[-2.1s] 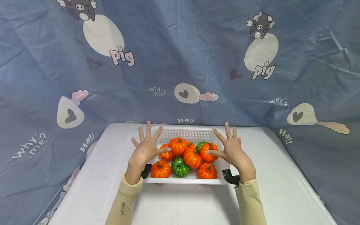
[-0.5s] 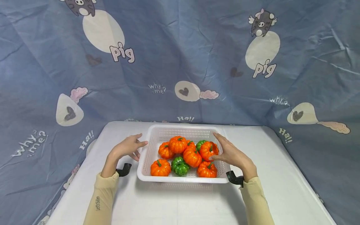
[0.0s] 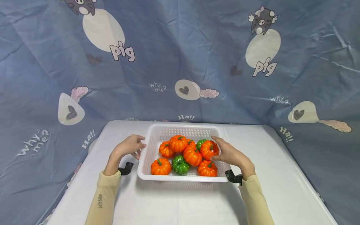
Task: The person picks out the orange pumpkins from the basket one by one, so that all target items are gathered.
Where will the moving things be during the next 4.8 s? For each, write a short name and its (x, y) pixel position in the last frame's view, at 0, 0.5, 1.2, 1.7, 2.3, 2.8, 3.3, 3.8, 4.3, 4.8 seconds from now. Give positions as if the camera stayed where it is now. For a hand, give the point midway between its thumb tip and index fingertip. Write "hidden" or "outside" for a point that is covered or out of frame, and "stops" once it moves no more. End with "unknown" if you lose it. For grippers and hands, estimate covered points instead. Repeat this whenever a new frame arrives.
orange pumpkin: (209, 150) (209, 150) (205, 146) (205, 144) (208, 145) (212, 140) (222, 133) (237, 130) (240, 132) (240, 137)
right hand: (207, 147) (208, 149) (203, 147) (203, 144) (206, 145) (211, 140) (222, 134) (237, 131) (241, 132) (239, 137)

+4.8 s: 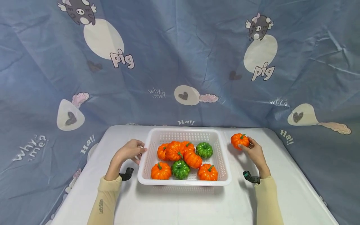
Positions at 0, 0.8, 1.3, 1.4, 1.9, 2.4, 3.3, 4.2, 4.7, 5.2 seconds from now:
right hand: (240, 140) (238, 145) (238, 145) (238, 145) (241, 140) (241, 134) (217, 137) (199, 148) (198, 149) (197, 152)

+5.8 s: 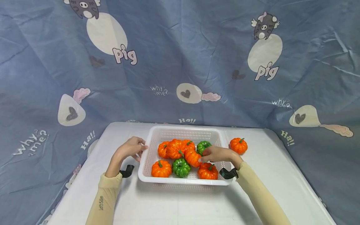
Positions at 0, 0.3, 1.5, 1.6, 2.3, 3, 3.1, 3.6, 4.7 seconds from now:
orange pumpkin: (193, 158) (193, 158) (192, 158) (192, 158) (195, 157) (202, 156) (203, 156) (208, 152) (245, 137)
right hand: (197, 160) (195, 161) (191, 156) (192, 156) (194, 155) (201, 154) (202, 154) (208, 151) (244, 138)

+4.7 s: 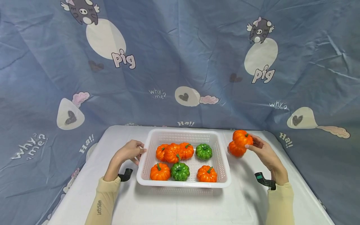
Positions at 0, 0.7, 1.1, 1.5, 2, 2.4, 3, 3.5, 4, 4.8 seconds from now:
orange pumpkin: (243, 139) (257, 143) (256, 146) (257, 149) (254, 151) stops
right hand: (242, 141) (257, 143) (256, 146) (257, 149) (254, 151) (254, 152) (254, 144) (245, 140) (226, 144) (210, 155)

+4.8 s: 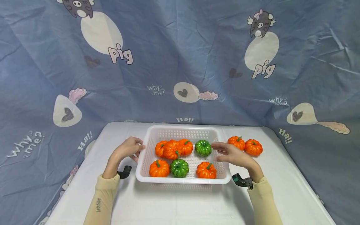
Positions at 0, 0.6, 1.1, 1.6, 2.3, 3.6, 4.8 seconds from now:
orange pumpkin: (206, 171) (206, 171) (206, 171) (206, 171) (202, 168) (199, 168) (212, 152)
right hand: (209, 152) (204, 157) (203, 163) (205, 166) (202, 166) (196, 166) (212, 150)

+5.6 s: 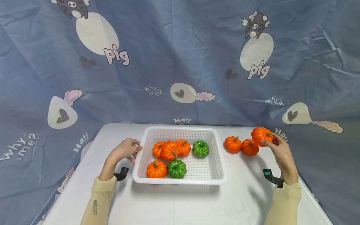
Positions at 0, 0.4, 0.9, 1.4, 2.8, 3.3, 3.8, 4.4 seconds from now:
orange pumpkin: (262, 136) (270, 142) (268, 151) stops
right hand: (262, 136) (270, 142) (267, 151) (267, 151) (232, 131) (208, 137) (190, 144) (172, 150)

